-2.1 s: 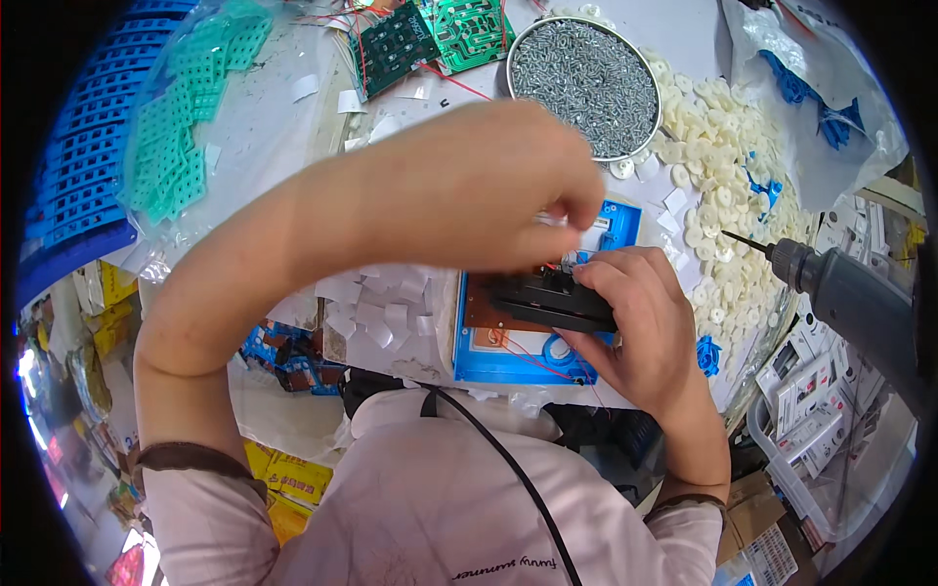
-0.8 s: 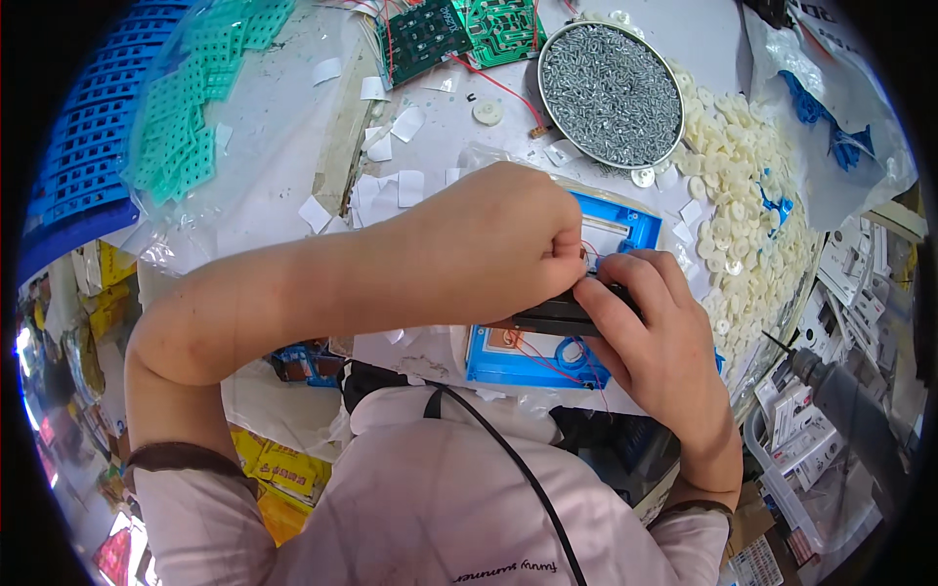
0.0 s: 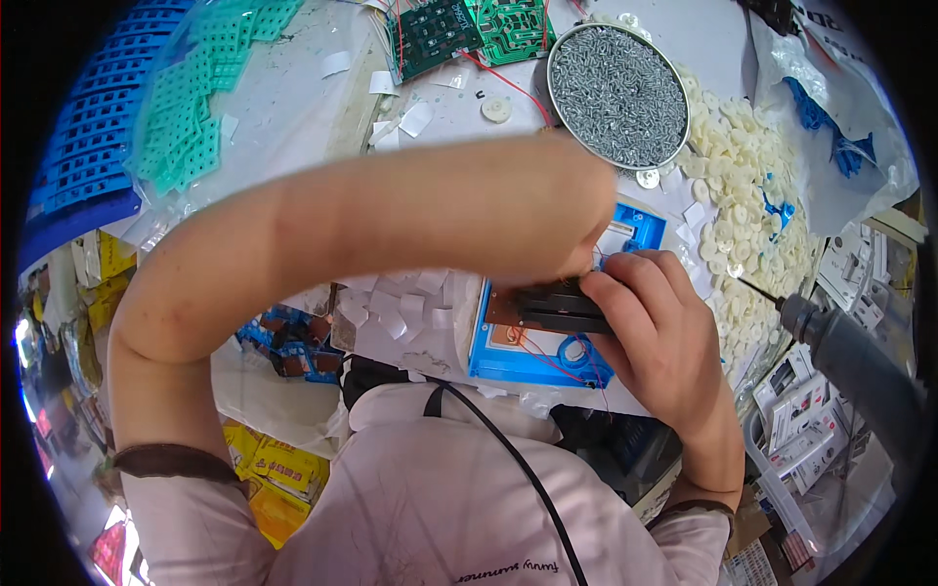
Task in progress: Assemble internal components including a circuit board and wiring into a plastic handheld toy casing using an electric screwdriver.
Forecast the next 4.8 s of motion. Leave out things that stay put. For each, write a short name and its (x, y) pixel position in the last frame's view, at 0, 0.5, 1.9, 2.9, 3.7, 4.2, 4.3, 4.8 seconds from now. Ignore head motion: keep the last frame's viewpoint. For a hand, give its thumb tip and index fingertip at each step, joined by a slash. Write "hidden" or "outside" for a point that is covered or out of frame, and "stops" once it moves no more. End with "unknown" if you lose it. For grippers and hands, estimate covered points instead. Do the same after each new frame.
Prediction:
black plastic mechanism: (569, 306) (580, 307) (576, 303) (577, 299) (589, 238) (602, 231) (606, 227) (597, 209)
brown circuit board: (504, 303) (504, 303) (504, 303) (504, 303) (504, 303) (504, 303) (543, 284) (543, 276)
gray electric screwdriver: (859, 363) (859, 363) (796, 448) (740, 493) (901, 349) stops
left hand: (575, 228)/(557, 214) (613, 102)/(602, 95) (530, 327)/(547, 276) (534, 331)/(552, 288) (549, 266)/(548, 217) (523, 270)/(530, 199) (523, 284)/(540, 224) (572, 302)/(596, 270)
right hand: (602, 329)/(591, 274) (652, 424)/(697, 370) (745, 528)/(809, 373) (597, 529)/(685, 327) (707, 369)/(874, 362) (649, 278)/(647, 217) (654, 263)/(642, 213) (637, 250)/(643, 192)

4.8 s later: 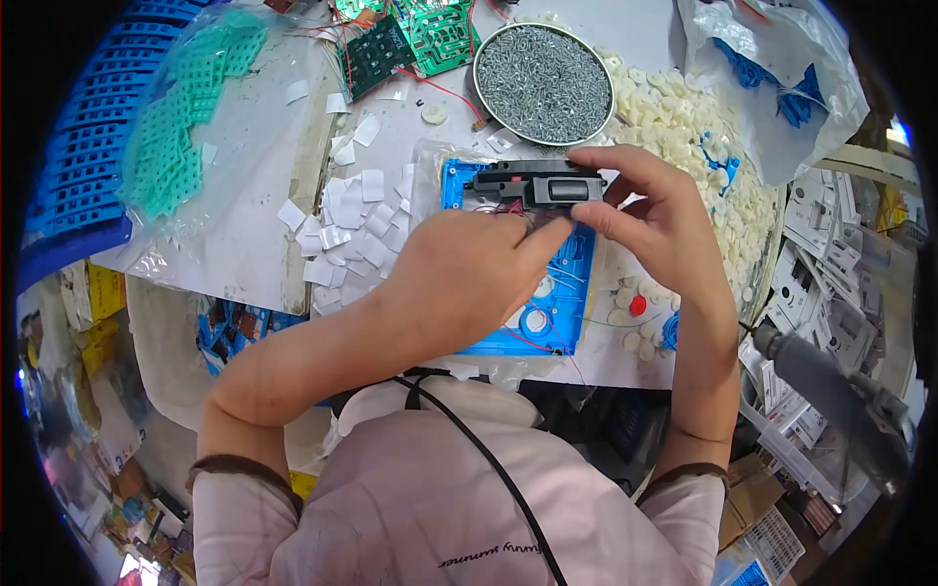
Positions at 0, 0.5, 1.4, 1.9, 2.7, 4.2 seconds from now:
black plastic mechanism: (539, 188) (523, 198) (521, 198) (521, 198) (521, 198) hidden
blue toy casing with wiring: (525, 264) (525, 264) (525, 264) (525, 264) (538, 260) (191, 369)
brown circuit board: (493, 250) (491, 242) (481, 261) (481, 261) hidden (184, 382)
gray electric screwdriver: (828, 393) (828, 393) (821, 371) (828, 276) (801, 347) (830, 243)
left hand: (525, 274)/(543, 240) (512, 289)/(516, 272) (538, 78)/(528, 73) (560, 180)/(553, 166) (553, 279)/(565, 256) (164, 370)/(169, 354)
right hand: (577, 214)/(574, 163) (568, 232)/(563, 184) (846, 480)/(905, 217) (802, 285)/(831, 154) (768, 391)/(799, 267) (772, 182)/(749, 133)

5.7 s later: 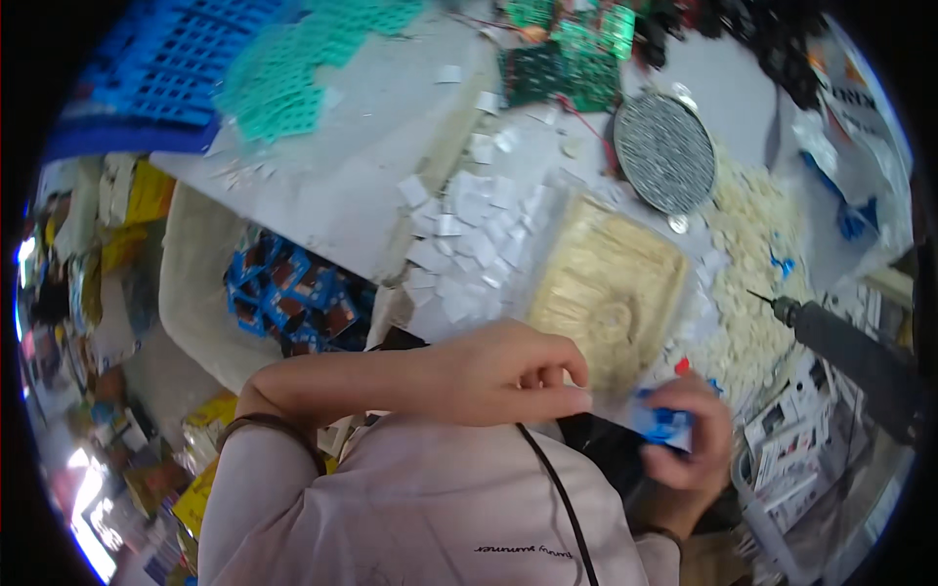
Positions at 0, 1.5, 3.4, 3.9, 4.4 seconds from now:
blue plastic spoked wheel: (663, 425) (615, 320) (588, 309) (588, 309) hidden
empty blue toy casing: hidden hidden outside (569, 213) (655, 213)
white printed faceplate: hidden hidden hidden (799, 479) (657, 246)
left hand: (564, 401)/(564, 388) (557, 390)/(594, 348) (229, 58)/(247, 21) (510, 296)/(523, 222) (581, 311)/(607, 246)
right hand: (656, 441)/(673, 392) (609, 372)/(625, 345) (830, 357)/(847, 348) (831, 436)/(840, 429) (584, 381)/(630, 331)

